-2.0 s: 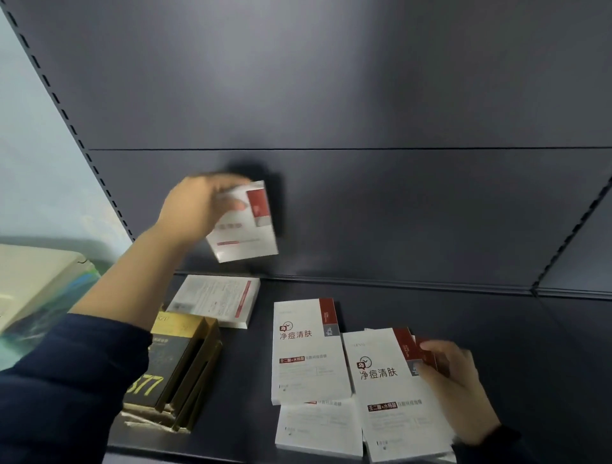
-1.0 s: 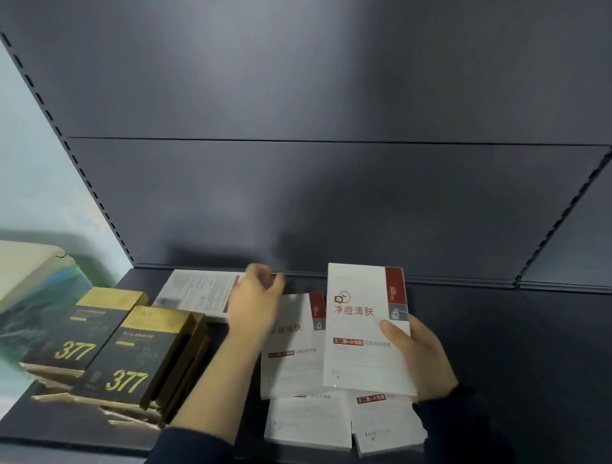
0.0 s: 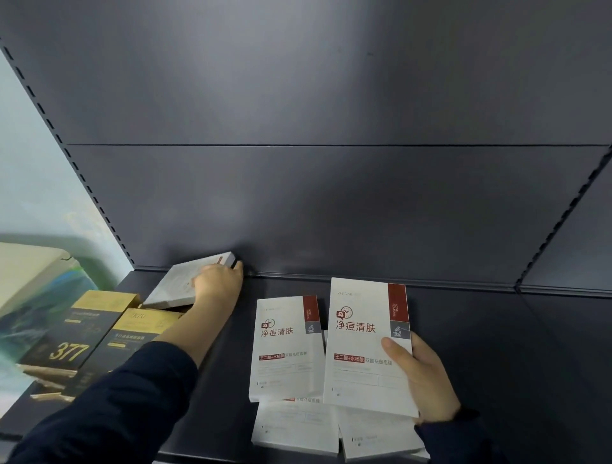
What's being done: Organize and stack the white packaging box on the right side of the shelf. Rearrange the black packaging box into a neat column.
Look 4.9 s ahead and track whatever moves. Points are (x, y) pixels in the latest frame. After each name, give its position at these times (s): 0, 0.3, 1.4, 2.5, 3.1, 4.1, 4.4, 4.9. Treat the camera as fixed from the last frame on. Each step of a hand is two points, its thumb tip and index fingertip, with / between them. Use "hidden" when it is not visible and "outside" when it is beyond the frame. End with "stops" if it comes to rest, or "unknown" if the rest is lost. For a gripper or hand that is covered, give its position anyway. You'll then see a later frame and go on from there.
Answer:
white box with red corner: (369, 344) (367, 344) (394, 372) (388, 368) (388, 368) (409, 365) stops
white box with red corner: (186, 280) (229, 259) (299, 339) (300, 368) (307, 373) (322, 347) stops
white box with red corner: (288, 348) (288, 348) (288, 348) (287, 448) (292, 463) hidden hidden hidden
white box with red corner: (378, 433) (378, 433) (378, 433) (386, 447) (389, 448) hidden hidden hidden
white box with red corner: (295, 426) (295, 426) (295, 426) (292, 449) (295, 452) hidden hidden hidden
black and gold 377 box: (78, 332) (78, 332) (78, 332) (78, 332) (78, 332) (78, 332) (78, 332) (107, 343)
black and gold 377 box: (122, 344) (122, 344) (122, 344) (122, 344) (122, 344) (122, 344) (122, 344) (163, 354)
left hand: (219, 281)/(235, 261) (211, 230)/(221, 218) (292, 302)/(272, 283) (286, 356)/(286, 330) (286, 359)/(292, 334) outside outside (88, 356)/(105, 352)
right hand: (377, 346)/(370, 330) (376, 342)/(367, 329) (410, 376)/(397, 361) (406, 379)/(395, 344) (399, 384)/(390, 351) (238, 441)/(227, 412) (130, 396)/(154, 367) (163, 348)/(186, 328)

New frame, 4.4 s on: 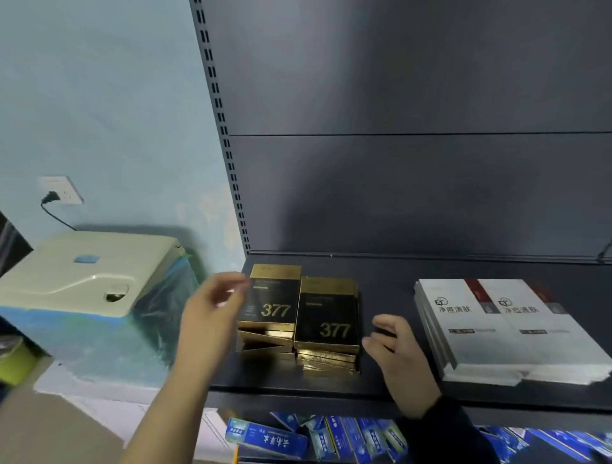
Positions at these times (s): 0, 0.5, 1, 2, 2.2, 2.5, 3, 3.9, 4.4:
black and gold 377 box: (269, 296) (301, 303) (291, 281) (284, 273) (290, 272) (300, 257) (329, 222) stops
black and gold 377 box: hidden (309, 340) (321, 279) (320, 283) (318, 295) (304, 300) (314, 255) (306, 260) (281, 239)
black and gold 377 box: hidden hidden (317, 333) (317, 333) (317, 333) (315, 329) (306, 321) (286, 241) (286, 217)
black and gold 377 box: (327, 312) (366, 306) (378, 308) (370, 268) stops
left hand: (252, 288)/(253, 274) (300, 311)/(299, 312) (281, 294)/(277, 283) (298, 282)/(293, 282) (300, 282)/(296, 275) (282, 270)/(290, 281) (301, 276)/(305, 287) (265, 229)/(260, 232) (268, 244)/(279, 242)
right hand: (360, 339)/(366, 317) (364, 303)/(373, 288) (354, 280)/(363, 250) (331, 260)/(342, 244) (297, 247)/(319, 249) (306, 264)/(311, 247) (341, 228)/(330, 232) (333, 238)/(327, 239) (335, 239)/(334, 239)

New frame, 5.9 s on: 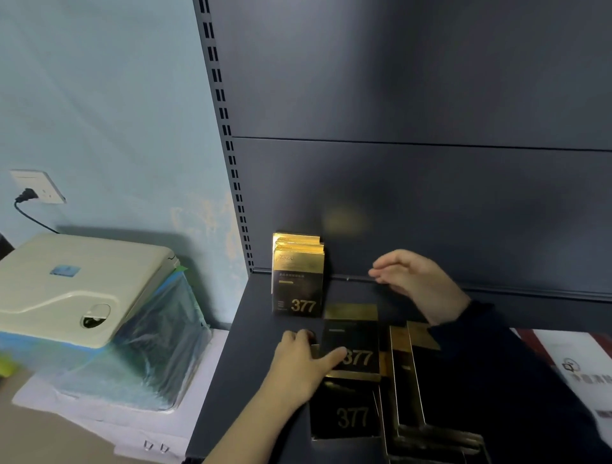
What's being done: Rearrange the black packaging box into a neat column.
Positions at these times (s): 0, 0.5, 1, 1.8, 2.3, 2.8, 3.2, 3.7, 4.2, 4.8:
black and gold 377 box: (350, 341) (306, 306) (297, 265) (297, 265) (297, 265) (297, 265) (297, 265) hidden hidden hidden
black and gold 377 box: (344, 407) (344, 407) (344, 407) (336, 366) (294, 307) (295, 309) (295, 309) (295, 309) hidden hidden
black and gold 377 box: (440, 383) (440, 383) (457, 383) (467, 388) (472, 391) (452, 359) (389, 346) (296, 320) stops
black and gold 377 box: hidden (407, 378) (407, 378) (407, 378) (407, 378) (407, 378) (407, 378) (442, 382) (437, 373) (302, 326)
black and gold 377 box: hidden hidden hidden hidden hidden hidden hidden (442, 441) (442, 441) (415, 395)
left hand: (344, 347)/(316, 332) (292, 326)/(290, 311) (326, 361)/(300, 336) (316, 367)/(311, 331) (274, 299)/(255, 282) (402, 362)/(402, 347) (369, 364)/(368, 344) (282, 335)/(258, 324) (394, 389)/(390, 378) (296, 349)/(287, 326)
right hand: (375, 273)/(369, 267) (446, 302)/(436, 302) (470, 343)/(468, 330) (477, 360)/(472, 351) (470, 354)/(470, 350) (466, 336)/(465, 315) (448, 345)/(452, 323) (440, 373)/(461, 343) (428, 375)/(445, 354) (419, 383)/(427, 348)

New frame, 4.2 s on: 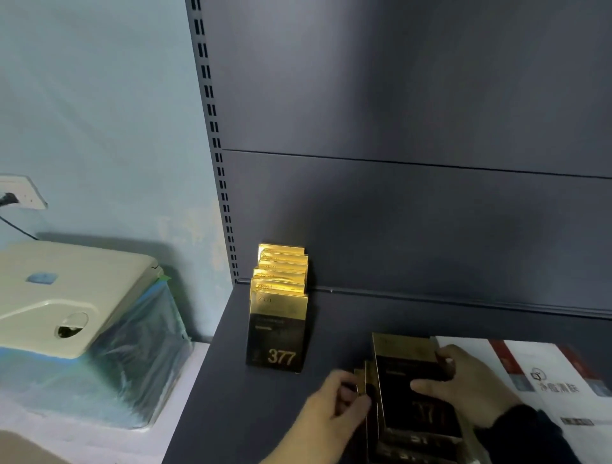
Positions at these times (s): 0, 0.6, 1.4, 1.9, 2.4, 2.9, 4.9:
black and gold 377 box: (414, 386) (284, 338) (273, 347) (273, 347) hidden hidden hidden
black and gold 377 box: (416, 446) (393, 408) (363, 413) (267, 359) (271, 351) (272, 331) (272, 331)
black and gold 377 box: hidden hidden hidden (397, 425) (397, 425) (385, 404) hidden
left hand: (372, 400)/(369, 390) (277, 361)/(269, 337) (352, 424)/(349, 392) (256, 366)/(223, 330) (261, 355)/(258, 325) (347, 403)/(342, 381) unknown
right hand: (405, 387)/(422, 367) (397, 396)/(405, 361) (381, 380)/(386, 367) (367, 376)/(365, 344) (393, 375)/(406, 339) (382, 391)/(391, 381) unknown

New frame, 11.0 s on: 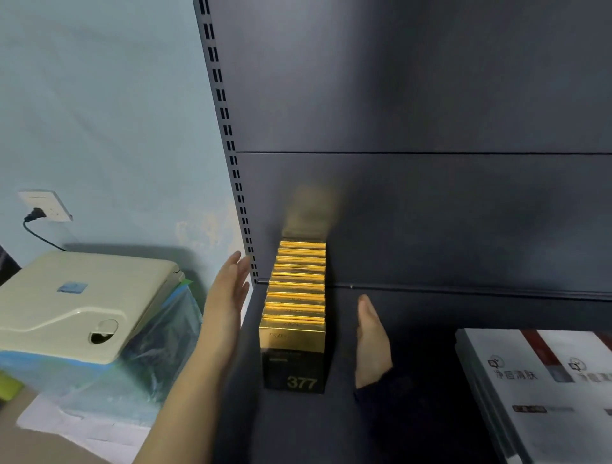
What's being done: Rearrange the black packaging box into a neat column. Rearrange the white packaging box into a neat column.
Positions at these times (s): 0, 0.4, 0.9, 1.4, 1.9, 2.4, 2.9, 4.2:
white box with red corner: (588, 392) (588, 392) (549, 379) (531, 369) (533, 370) (555, 383) (562, 389) (553, 384)
white box with red corner: (521, 392) (521, 392) (491, 385) (476, 374) (446, 353) (390, 279) (385, 276) (391, 281)
white box with red corner: hidden hidden hidden hidden (526, 374) (453, 279) (439, 249) (407, 240)
white box with red corner: hidden hidden outside (539, 460) (505, 440) (446, 317) (404, 229) (405, 231)
left hand: (242, 257)/(248, 247) (384, 239)/(401, 235) (545, 386)/(484, 357) (516, 376)/(493, 355) (476, 349)/(453, 331) (415, 284)/(384, 256) (397, 278)/(377, 248) (446, 311)/(392, 272)
right hand: (362, 288)/(351, 289) (445, 276)/(438, 277) outside outside (611, 371)/(601, 368) outside/(598, 376) outside/(593, 374) (595, 362)/(578, 368)

